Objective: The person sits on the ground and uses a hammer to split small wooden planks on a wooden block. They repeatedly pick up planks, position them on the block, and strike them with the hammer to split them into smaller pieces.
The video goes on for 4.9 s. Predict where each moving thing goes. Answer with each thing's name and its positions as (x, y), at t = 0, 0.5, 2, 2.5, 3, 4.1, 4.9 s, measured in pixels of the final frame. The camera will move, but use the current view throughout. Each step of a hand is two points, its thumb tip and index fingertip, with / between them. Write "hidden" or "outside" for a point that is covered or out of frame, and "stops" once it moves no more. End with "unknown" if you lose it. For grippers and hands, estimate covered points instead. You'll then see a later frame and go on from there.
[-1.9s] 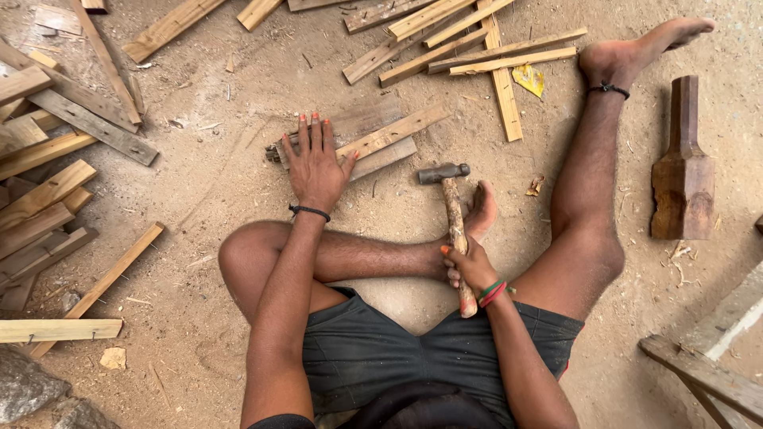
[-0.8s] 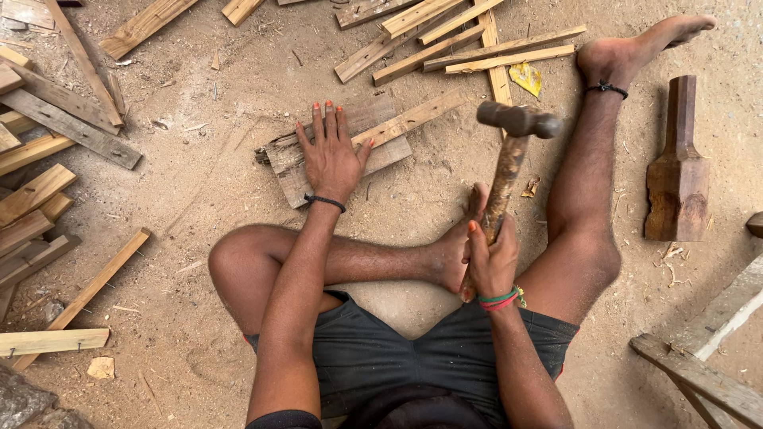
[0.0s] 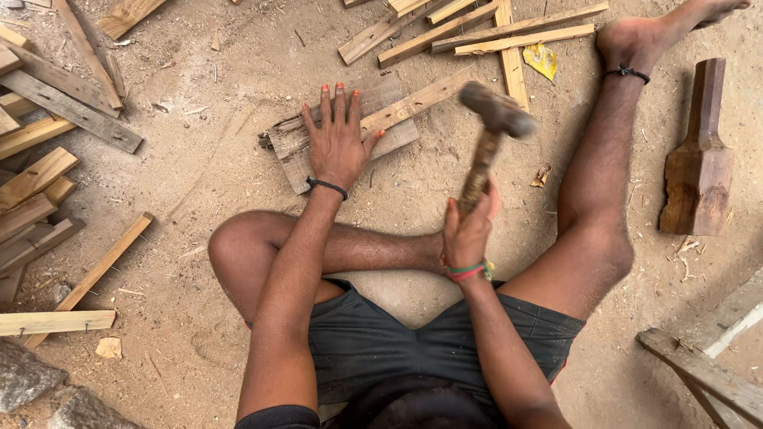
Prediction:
ball-peen hammer with wooden handle: (482, 164) (477, 166) (454, 138) (505, 170) (537, 107) (452, 108) (472, 176)
tan wooden plank with nails: (403, 108) (405, 109) (410, 103) (424, 81) (428, 82) (429, 74) (441, 82)
left hand: (381, 131)/(354, 92) (390, 143)/(361, 93) (398, 148)/(371, 95) (408, 133)/(375, 77) (412, 137)/(379, 76) (417, 128)/(386, 66) (425, 131)/(393, 67)
right hand: (453, 200)/(470, 192) (450, 205)/(467, 195) (446, 183)/(461, 178) (476, 214)/(483, 219) (490, 174)/(501, 174) (452, 169)/(466, 166) (456, 190)/(458, 198)

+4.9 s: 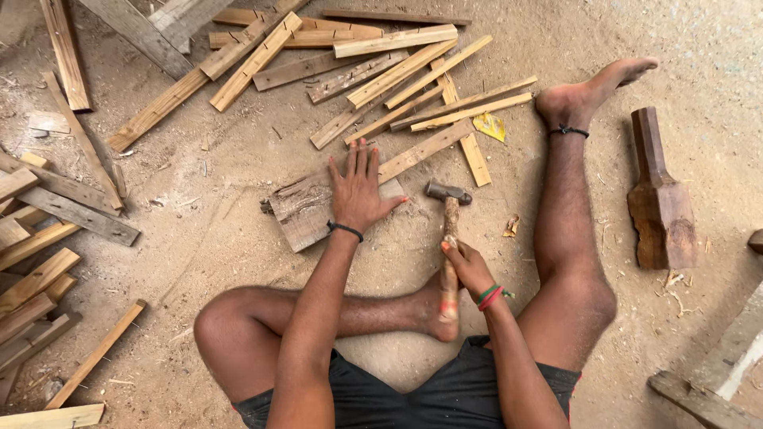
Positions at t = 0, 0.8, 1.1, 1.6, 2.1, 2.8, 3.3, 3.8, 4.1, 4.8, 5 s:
ball-peen hammer with wooden handle: (449, 236) (401, 225) (401, 225) (401, 225) (401, 225) (401, 225) (403, 225) (422, 231) (446, 221) (449, 224) (461, 216)
tan wooden plank with nails: (412, 156) (411, 163) (403, 173) (400, 130) (346, 197) (352, 186) (362, 190) (380, 226) (380, 225) (393, 209) (396, 212)
left hand: (405, 197)/(371, 146) (401, 184)/(374, 149) (387, 192)/(361, 161) (378, 181)/(357, 171) (376, 202)/(371, 198) (350, 165)/(321, 142) (330, 220)/(318, 206) (355, 255)/(347, 255) (367, 261)/(362, 253) (385, 250)/(378, 259) (389, 249)/(378, 257)
right hand: (441, 248)/(445, 255) (429, 229)/(438, 226) (384, 207)/(402, 191) (427, 223)/(434, 212) (432, 204)/(411, 206) (445, 202)/(450, 202) (402, 225)/(430, 222) (425, 216)/(427, 219) (443, 218)/(443, 216) (450, 260)/(466, 227) (471, 254)/(489, 224)

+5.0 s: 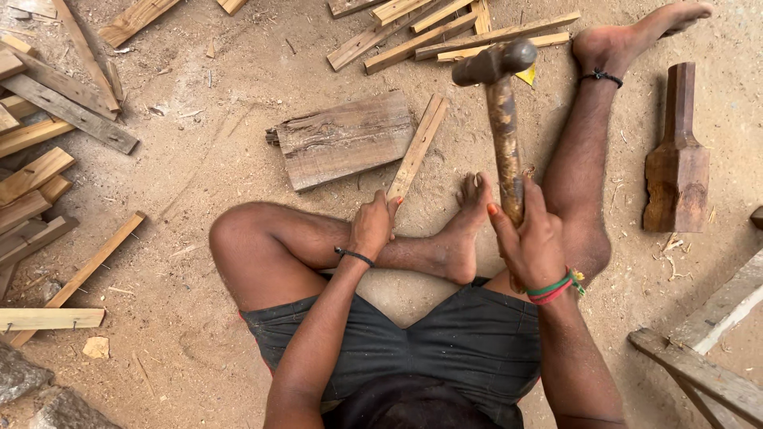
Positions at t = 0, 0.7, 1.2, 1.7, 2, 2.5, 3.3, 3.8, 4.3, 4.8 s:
ball-peen hammer with wooden handle: (507, 145) (479, 168) (479, 182) (456, 182) (477, 183) (464, 218) (450, 225) (430, 224) (460, 179) (461, 145)
tan wooden plank with nails: (412, 160) (412, 161) (408, 152) (409, 155) (413, 155) (428, 162) (180, 28) hidden hidden hidden
pale yellow plank with nails: (401, 7) (401, 7) (401, 7) (401, 7) (401, 7) (401, 7) (401, 7) (401, 7) (401, 7) outside
left hand: (400, 198)/(388, 205) (401, 195)/(388, 201) (397, 191)/(386, 198) (397, 191)/(387, 199) (400, 191)/(389, 200) (415, 196)/(401, 191) (205, 146)/(170, 133) unknown
right hand: (491, 205)/(513, 176) (475, 218)/(494, 193) (469, 219)/(489, 198) (452, 218)/(475, 196) (456, 216)/(482, 188) (466, 222)/(467, 225) (463, 223)/(466, 228) (442, 218)/(444, 225) (450, 211)/(456, 214) (441, 199)/(442, 198)

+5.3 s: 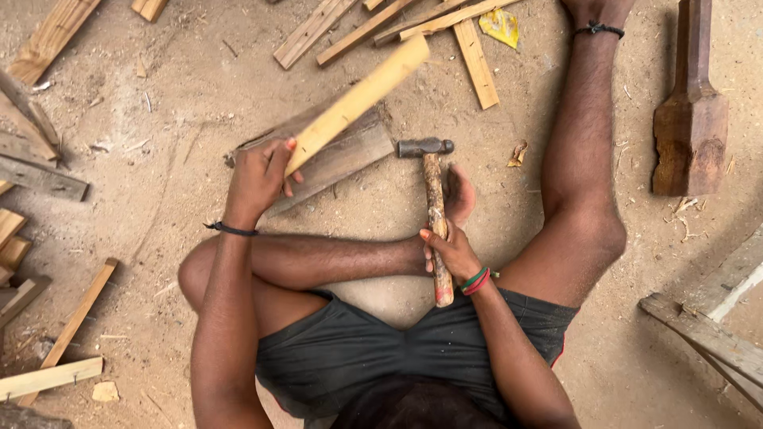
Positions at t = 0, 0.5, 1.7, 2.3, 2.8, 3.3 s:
ball-peen hammer with wooden handle: (435, 209) (438, 210) (441, 215) (443, 219) stops
pale yellow plank with nails: (349, 107) (326, 130) (326, 147) (333, 151) stops
left hand: (289, 141)/(299, 151) (293, 153)/(275, 164) (353, 161)/(331, 138) (367, 177)/(346, 152) (369, 161)/(347, 130) (379, 157)/(348, 117)
right hand: (422, 235)/(426, 231) (426, 232)/(431, 232) (428, 235)/(432, 232) (430, 238)/(435, 235) (431, 237)/(435, 233) (437, 249)/(440, 235)

